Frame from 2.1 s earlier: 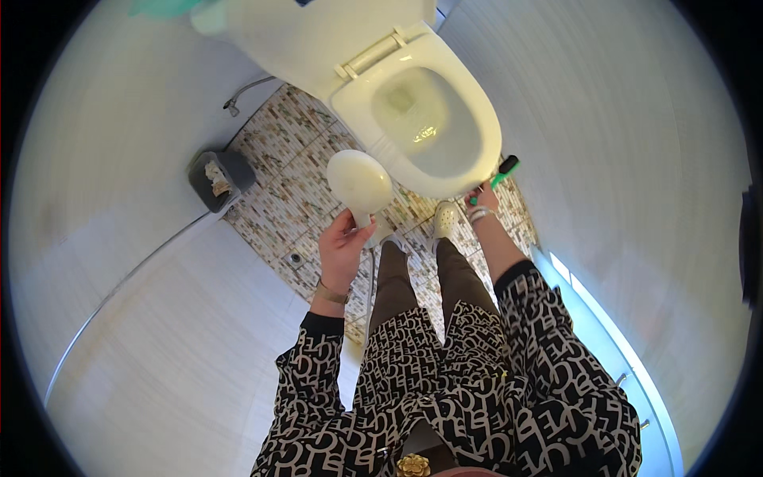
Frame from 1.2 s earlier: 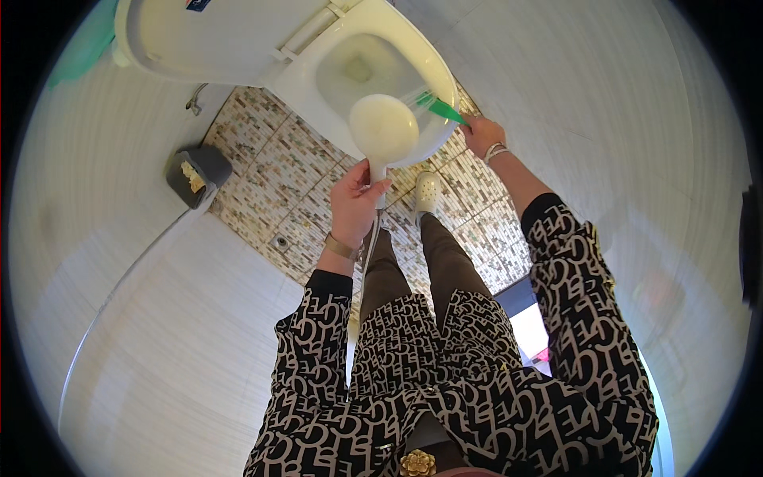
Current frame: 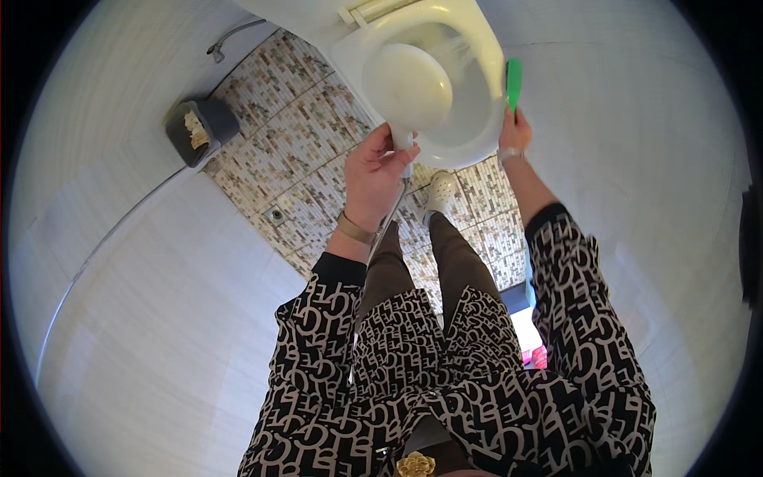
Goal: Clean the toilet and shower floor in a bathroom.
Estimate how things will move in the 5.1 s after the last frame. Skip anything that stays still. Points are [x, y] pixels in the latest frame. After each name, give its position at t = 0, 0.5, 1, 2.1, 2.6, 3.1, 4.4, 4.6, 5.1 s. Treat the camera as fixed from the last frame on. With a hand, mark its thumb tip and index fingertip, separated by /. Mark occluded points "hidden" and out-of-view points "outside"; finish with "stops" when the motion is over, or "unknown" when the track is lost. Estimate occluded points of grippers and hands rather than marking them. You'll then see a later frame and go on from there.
white handheld shower head: [407, 89] [336, 103] [278, 104] [317, 137] [322, 168] [373, 211] [347, 137] [362, 111] [306, 88]
green scrub brush: [514, 88] [431, 28] [386, 41] [407, 98] [380, 118] [372, 157] [456, 139] [517, 95] [492, 39]
left hand: [418, 150]/[413, 126] [356, 156]/[350, 137] [316, 150]/[307, 130] [329, 181]/[322, 163] [348, 201]/[342, 177] [402, 240]/[402, 218] [335, 188]/[333, 164] [346, 174]/[346, 146] [324, 149]/[315, 117]
right hand: [510, 106]/[513, 104] [432, 48]/[437, 50] [395, 54]/[401, 53] [388, 117]/[392, 118] [400, 137]/[404, 137] [425, 180]/[426, 180] [452, 151]/[457, 150] [522, 112]/[526, 112] [512, 62]/[517, 62]

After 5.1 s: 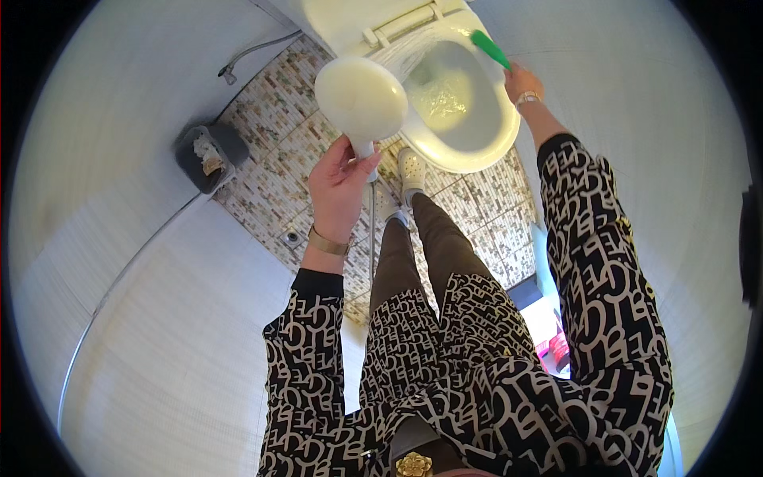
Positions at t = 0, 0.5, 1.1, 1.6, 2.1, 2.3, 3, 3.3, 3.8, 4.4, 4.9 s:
white handheld shower head: [361, 100] [362, 67] [345, 18] [296, 45] [282, 77] [295, 86] [369, 81] [379, 73] outside outside outside
green scrub brush: [492, 50] [444, 27] outside outside [379, 6] outside [381, 49] [491, 19] outside [457, 2] outside
left hand: [383, 156]/[369, 127] [391, 124]/[376, 96] [397, 88]/[384, 49] [359, 98]/[337, 59] [342, 117]/[320, 86] [339, 127]/[316, 96] [380, 134]/[362, 109] [378, 130]/[362, 102] [451, 70]/[438, 36] [457, 68]/[443, 28] [462, 56]/[456, 4]
right hand: [512, 70]/[515, 69] [440, 40]/[440, 48] outside outside [385, 29]/[394, 31] [347, 28]/[356, 29] [405, 64]/[414, 63] [488, 37]/[499, 42] outside outside/[418, 11] [527, 2]/[506, 15]

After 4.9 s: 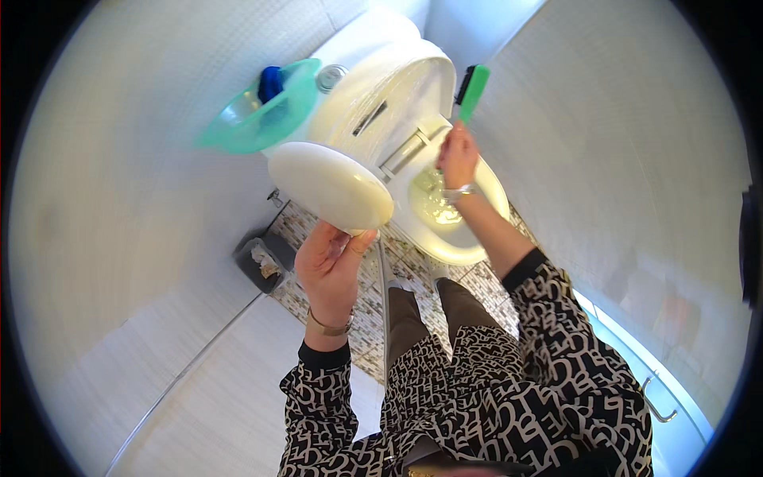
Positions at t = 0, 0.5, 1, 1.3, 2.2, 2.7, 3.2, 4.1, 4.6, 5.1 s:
white handheld shower head: [331, 187] [267, 212] [237, 220] [246, 206] [273, 124] [264, 129] [220, 153] [222, 158] [213, 171] [208, 176]
green scrub brush: [471, 98] [305, 73] [317, 151] [313, 155] [311, 44] [318, 39] outside outside [281, 117] [364, 4]
translucent green plastic basin: [262, 112] [262, 112] [294, 83] [300, 85] [314, 87] [305, 96] [331, 20] [319, 31] [306, 12] [311, 65]
dark blue cloth: [271, 83] [271, 83] [271, 83] [271, 83] [323, 56] [331, 59] outside [363, 28] [290, 72] [354, 60]
left hand: [367, 232]/[355, 204] [300, 258]/[290, 234] [270, 263]/[260, 239] [276, 253]/[266, 228] [290, 196]/[279, 159] [282, 201]/[271, 162] [250, 208]/[246, 182] [253, 203]/[245, 188] [245, 213]/[237, 198] [241, 219]/[230, 203]
right hand: [453, 120]/[442, 138] [318, 85]/[313, 61] [333, 122]/[331, 117] [313, 148]/[312, 137] [316, 36]/[288, 27] [319, 48]/[326, 31] outside [353, 5]/outside [288, 60]/[247, 36] [354, 29]/[379, 13]

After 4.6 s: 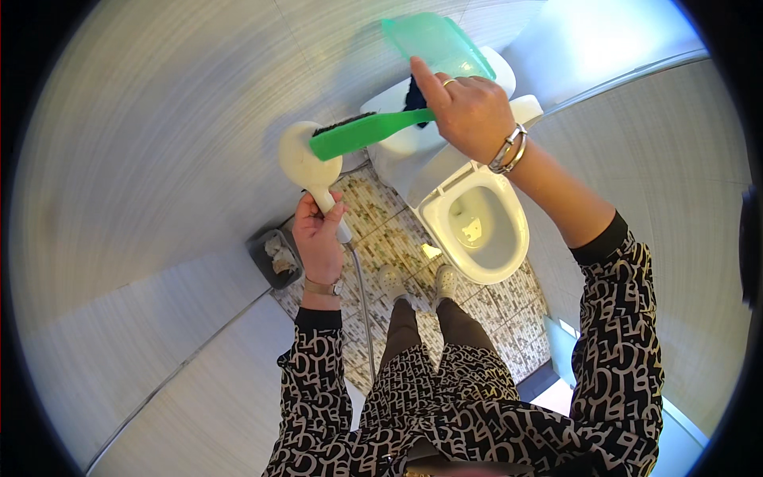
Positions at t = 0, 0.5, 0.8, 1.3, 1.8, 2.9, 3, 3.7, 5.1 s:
white handheld shower head: [310, 159] [302, 163] [309, 164] [318, 184] [323, 197] [415, 194] [424, 192] [449, 169] [534, 274]
green scrub brush: [373, 128] [460, 50] [427, 61] [432, 49] [311, 78] stops
translucent green plastic basin: [438, 51] [414, 93] [406, 94] [299, 111] stops
dark blue cloth: [417, 98] [459, 103] [448, 110] [331, 115] stops
left hand: [337, 206]/[329, 191] [331, 211]/[321, 194] [336, 213]/[326, 199] [341, 229]/[330, 214] [345, 243]/[336, 230] [408, 251]/[399, 230] [402, 265]/[393, 243] [338, 381]/[333, 372] [462, 422]/[457, 413]
right hand: [439, 95]/[421, 62] [468, 79]/[483, 70] [452, 85]/[464, 82] [448, 59]/[462, 50] [453, 111]/[453, 97] [390, 247]/[389, 226] [391, 240]/[390, 226] [412, 227]/[410, 218] [518, 317]/[518, 315]

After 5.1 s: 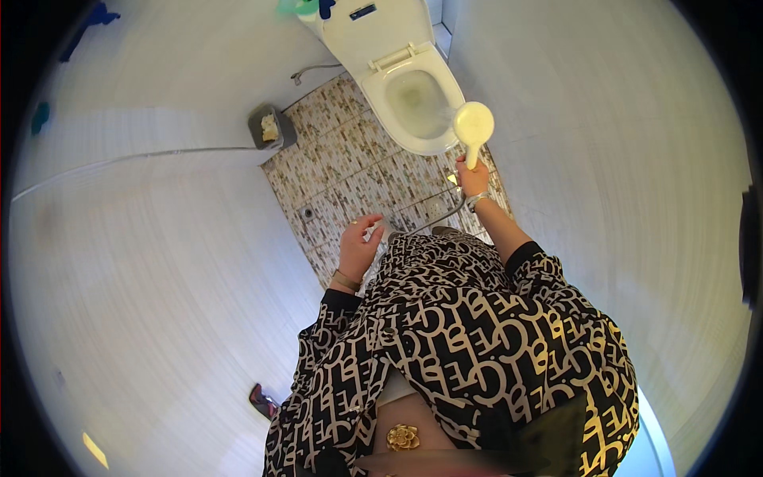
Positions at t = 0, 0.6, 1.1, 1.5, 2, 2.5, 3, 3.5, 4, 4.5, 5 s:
white handheld shower head: [473, 125] [480, 145] [493, 91] [408, 130] [347, 191] [353, 192] [410, 128] [423, 69] [360, 49] [368, 52] [509, 63]
left hand: [382, 230]/[379, 219] [382, 256]/[378, 248] [394, 254]/[389, 245] [406, 242]/[396, 226] [401, 227]/[389, 217] [394, 225]/[386, 220] [421, 217]/[407, 203] [405, 247]/[395, 238] [381, 261]/[373, 254] [349, 275]/[342, 270] [358, 262]/[352, 255]
right hand: [458, 163]/[458, 161] [468, 182]/[468, 180] [463, 131]/[463, 126] [405, 179]/[407, 171] [372, 230]/[379, 211] [374, 229]/[376, 211] [404, 173]/[399, 165] [413, 110]/[412, 105] [366, 87]/[373, 84] [372, 87]/[379, 86] [481, 78]/[485, 86]

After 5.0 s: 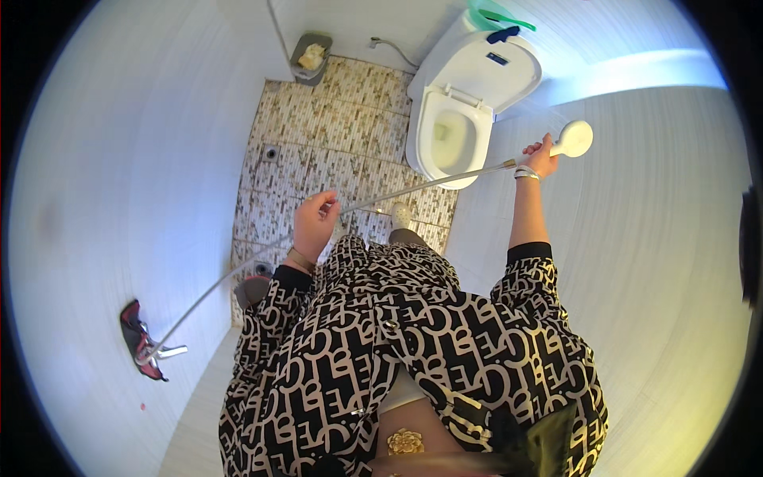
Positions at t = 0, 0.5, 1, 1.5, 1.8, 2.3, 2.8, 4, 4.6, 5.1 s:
white handheld shower head: [575, 140] [582, 158] [593, 158] [550, 162] [555, 161] [551, 170] [533, 151] [142, 290] [56, 320] [45, 314]
left hand: [337, 206]/[335, 195] [400, 202]/[396, 193] [418, 213]/[415, 202] [417, 204]/[414, 195] [421, 205]/[419, 194] [428, 204]/[426, 195] [431, 223]/[430, 212] [257, 419]/[252, 413] [152, 442]/[149, 434] [127, 441]/[123, 433]
right hand: [547, 134]/[544, 142] [563, 153]/[558, 157] [573, 151]/[567, 156] [533, 160]/[529, 164] [539, 166]/[535, 168] [536, 176]/[533, 177] [512, 158]/[509, 163] [165, 320]/[175, 318] [68, 345]/[78, 345] [56, 338]/[66, 337]

